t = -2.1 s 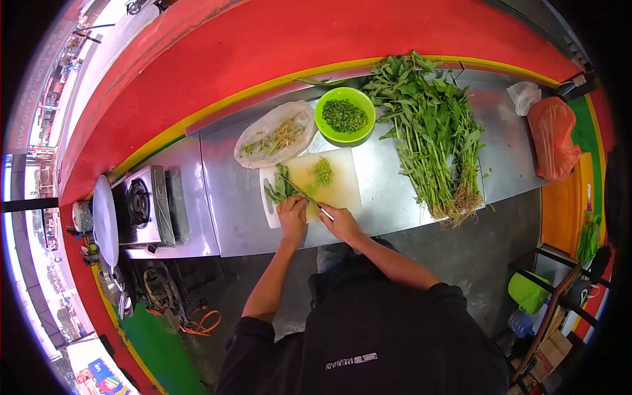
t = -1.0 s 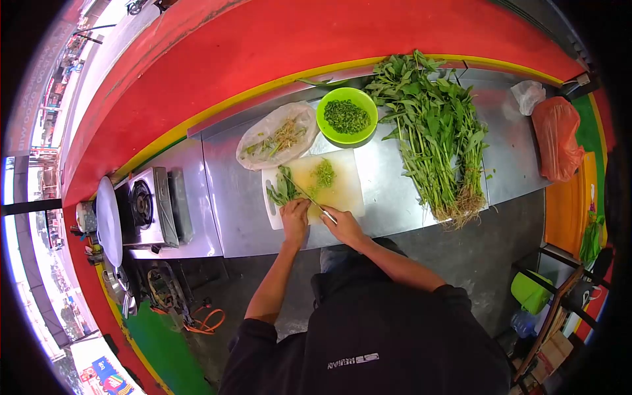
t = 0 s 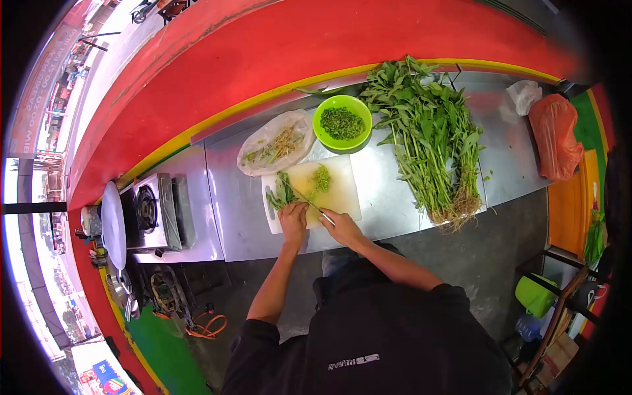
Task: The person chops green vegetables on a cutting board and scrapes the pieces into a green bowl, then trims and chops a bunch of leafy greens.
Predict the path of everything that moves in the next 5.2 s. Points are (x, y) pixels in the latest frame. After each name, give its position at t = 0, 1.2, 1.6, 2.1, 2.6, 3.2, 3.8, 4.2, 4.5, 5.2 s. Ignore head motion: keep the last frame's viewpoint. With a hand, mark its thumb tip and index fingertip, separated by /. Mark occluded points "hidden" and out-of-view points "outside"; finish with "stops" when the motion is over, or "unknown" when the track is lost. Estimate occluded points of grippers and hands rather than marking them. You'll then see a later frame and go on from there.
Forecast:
right hand: (320, 215)/(320, 207) (322, 218)/(323, 209) (326, 220)/(325, 213) (324, 219)/(323, 212) (323, 219)/(324, 210) (328, 218)/(328, 211) (326, 221)/(327, 213) (324, 220)/(324, 212) (323, 220)/(323, 212) (329, 221)/(329, 217)

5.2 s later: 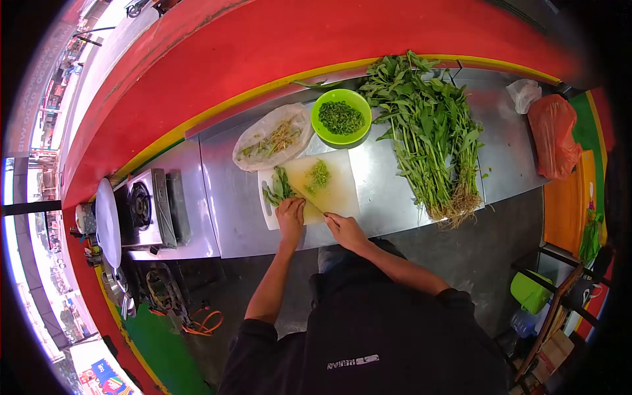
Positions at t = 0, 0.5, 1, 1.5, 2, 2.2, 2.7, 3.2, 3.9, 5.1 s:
right hand: (327, 218)/(327, 213) (325, 215)/(325, 212) (334, 220)/(333, 215) (333, 218)/(333, 214) (334, 215)/(333, 211) (332, 218)/(331, 214) (331, 218)/(332, 214) (331, 219)/(332, 213) (330, 214)/(330, 213) (330, 221)/(329, 231)

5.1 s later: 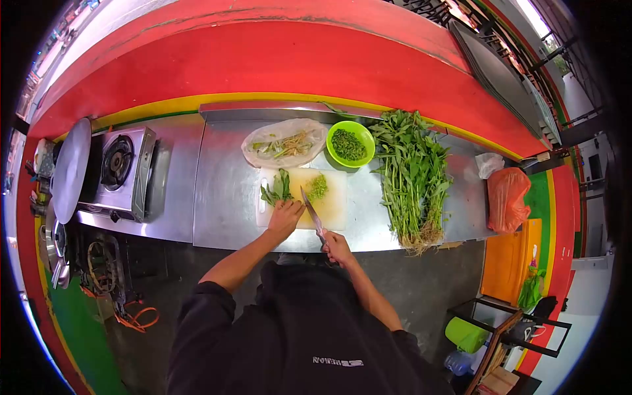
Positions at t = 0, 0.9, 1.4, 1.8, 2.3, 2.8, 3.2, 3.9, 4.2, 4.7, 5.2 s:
kitchen knife: (314, 215) (320, 209) (310, 223) (310, 219) (318, 216) (329, 220) (323, 217) (324, 220) (325, 221) (319, 220) (327, 221)
left hand: (297, 213)/(303, 203) (303, 212)/(307, 201) (293, 201)/(290, 199) (277, 206)/(275, 203) (282, 215)/(287, 209) (289, 207)/(288, 205) (274, 210)/(276, 212) (284, 212)/(286, 210) (287, 196)/(288, 194) (274, 189)/(277, 186) (258, 202)/(259, 202)
right hand: (323, 228)/(317, 238) (327, 227)/(323, 228) (324, 237)/(324, 236) (325, 235)/(325, 235) (327, 233)/(329, 233) (335, 239)/(333, 239) (331, 240)/(328, 239) (332, 242)/(329, 242) (331, 241)/(328, 241) (326, 239)/(323, 237) (334, 240)/(330, 239)

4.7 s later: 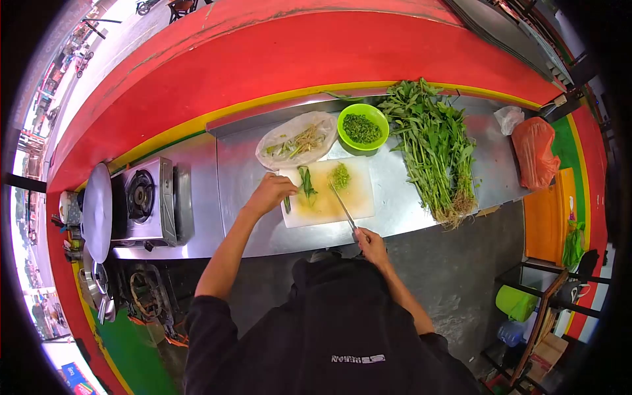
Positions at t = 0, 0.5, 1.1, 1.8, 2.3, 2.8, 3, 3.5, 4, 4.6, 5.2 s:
small bunch of leafy greens: (306, 184) (306, 184) (306, 184) (306, 184) (305, 183) (306, 183) (304, 184) (304, 182) (305, 180) (301, 180) (292, 191)
left hand: (293, 189)/(295, 185) (283, 204)/(284, 204) (283, 202)/(286, 202) (292, 199)/(296, 199) (292, 207)/(298, 205) (292, 206)/(299, 202) (294, 205)/(301, 200) (302, 202)/(307, 200) (304, 203)/(310, 202) (308, 200)/(310, 195) (289, 172)/(293, 171)

